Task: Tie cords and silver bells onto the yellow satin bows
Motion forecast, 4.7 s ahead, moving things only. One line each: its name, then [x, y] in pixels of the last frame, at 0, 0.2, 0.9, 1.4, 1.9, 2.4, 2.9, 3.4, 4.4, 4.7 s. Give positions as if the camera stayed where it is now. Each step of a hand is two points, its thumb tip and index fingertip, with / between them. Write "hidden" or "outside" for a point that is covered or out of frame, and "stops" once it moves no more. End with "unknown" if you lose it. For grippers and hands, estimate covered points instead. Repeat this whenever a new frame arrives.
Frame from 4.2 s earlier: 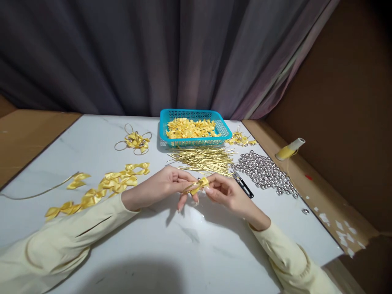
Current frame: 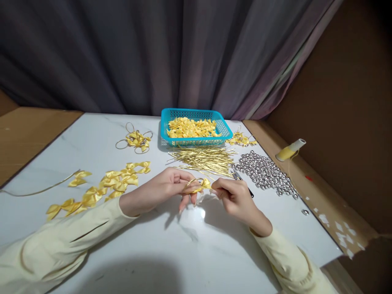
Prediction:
left hand: [204, 186]/[199, 201] [205, 187]/[199, 202] [204, 191]/[201, 206] [205, 191]/[202, 207] [208, 189]/[203, 206] [204, 192]/[201, 206] [205, 190]/[202, 203] [203, 184]/[198, 198] [199, 183]/[195, 194] [198, 183]/[196, 192]
right hand: [223, 194]/[215, 198] [226, 197]/[216, 200] [222, 201]/[212, 205] [207, 193]/[209, 201] [208, 193]/[212, 202] [209, 193]/[212, 202] [209, 193]/[212, 202] [206, 188]/[210, 196] stops

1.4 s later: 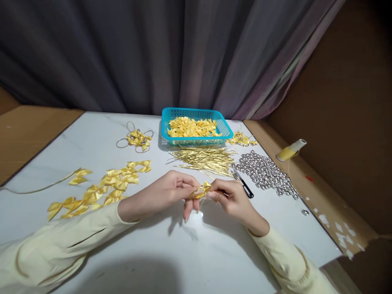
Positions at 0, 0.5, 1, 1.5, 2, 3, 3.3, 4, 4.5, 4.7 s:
yellow satin bow with gold cord loop and silver bell: [202, 191] [202, 188] [202, 189] [203, 187] [202, 181] [200, 181] [200, 180] [200, 181] [201, 184] [201, 185]
left hand: [206, 191]/[203, 206] [208, 188]/[203, 205] [204, 191]/[201, 205] [205, 189]/[202, 203] [203, 184]/[198, 197] [199, 183]/[196, 193] [198, 182]/[196, 192] [198, 184]/[197, 192] [197, 188]/[196, 195] [198, 188]/[196, 196]

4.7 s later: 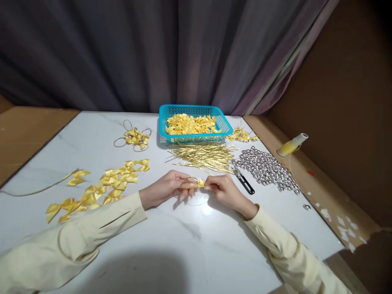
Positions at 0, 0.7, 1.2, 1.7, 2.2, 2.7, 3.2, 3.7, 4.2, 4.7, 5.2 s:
yellow satin bow with gold cord loop and silver bell: [200, 183] [200, 182] [200, 183] [199, 182] [194, 185] [197, 184] [199, 179] [199, 179] [196, 185] [193, 192] [189, 210]
left hand: [197, 186]/[195, 194] [197, 185]/[197, 191] [199, 187]/[197, 194] [198, 184]/[196, 193] [196, 185]/[195, 195] [199, 184]/[196, 195] [198, 180]/[195, 189] [198, 180]/[198, 188] [195, 186]/[195, 198] [189, 195]/[188, 208] [186, 210]/[185, 219]
right hand: [213, 189]/[207, 193] [204, 188]/[209, 193] [209, 188]/[209, 195] [213, 190]/[207, 194] [207, 187]/[200, 185] [203, 191]/[201, 185] [202, 188]/[203, 193] [203, 186]/[208, 190] [204, 185]/[204, 187] [199, 197]/[203, 196] [207, 205]/[204, 211]

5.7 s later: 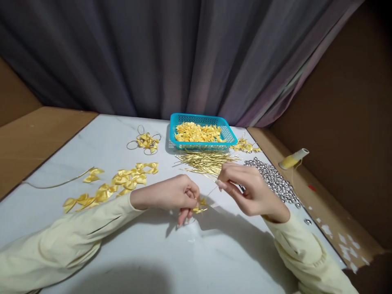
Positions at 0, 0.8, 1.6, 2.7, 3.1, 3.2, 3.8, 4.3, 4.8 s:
yellow satin bow with gold cord loop and silver bell: [200, 205] [203, 206] [207, 211] [208, 210] [206, 202] [206, 202] [205, 205] [203, 207] [201, 212]
needle with thin yellow thread: [216, 188] [219, 172] [206, 166] [212, 165] [210, 162] hidden hidden hidden hidden
left hand: [195, 210]/[194, 216] [202, 207]/[198, 214] [206, 208]/[199, 218] [203, 206]/[200, 212] [207, 203]/[200, 212] [204, 202]/[200, 212] [200, 205]/[200, 213] [196, 208]/[196, 215] [200, 209]/[195, 215]
right hand: [221, 185]/[227, 196] [221, 165]/[225, 177] [205, 161]/[210, 171] [209, 157]/[212, 169] [210, 156]/[211, 167] [210, 156]/[212, 168] [206, 164]/[212, 178] [200, 170]/[208, 183] [188, 188]/[194, 198]

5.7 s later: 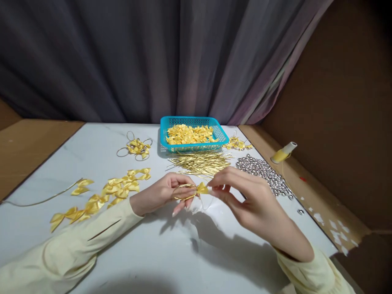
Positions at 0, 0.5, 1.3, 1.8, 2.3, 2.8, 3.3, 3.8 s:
yellow satin bow with gold cord loop and silver bell: [199, 190] [200, 187] [201, 188] [202, 187] [202, 187] [204, 188] [209, 197] [206, 211]
left hand: [198, 190]/[195, 199] [199, 188]/[196, 197] [198, 190]/[201, 196] [198, 190]/[201, 196] [194, 194]/[205, 192] [196, 196]/[210, 193] [197, 208]/[204, 204] [193, 218]/[201, 215]
right hand: [217, 190]/[210, 194] [208, 195]/[209, 194] [210, 194]/[214, 202] [225, 179]/[231, 191] [210, 197]/[207, 197] [208, 190]/[206, 194] [208, 179]/[203, 201] [191, 201]/[197, 215]

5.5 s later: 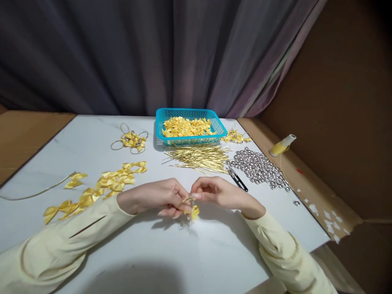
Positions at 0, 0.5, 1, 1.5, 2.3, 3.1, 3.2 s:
yellow satin bow with gold cord loop and silver bell: [193, 212] [194, 200] [194, 187] [196, 183] [197, 188] [198, 195] [198, 196]
needle with thin yellow thread: hidden [199, 195] hidden hidden [207, 190] stops
left hand: [193, 210]/[183, 219] [192, 199]/[191, 208] [194, 185]/[189, 196] [196, 182]/[191, 192] [195, 187]/[192, 194] [199, 195]/[191, 207] [198, 197]/[191, 208]
right hand: [193, 197]/[194, 198] [200, 197]/[201, 195] [200, 198]/[205, 194] [194, 199]/[196, 210] [210, 189]/[210, 198] [209, 185]/[208, 193] [209, 185]/[208, 195]

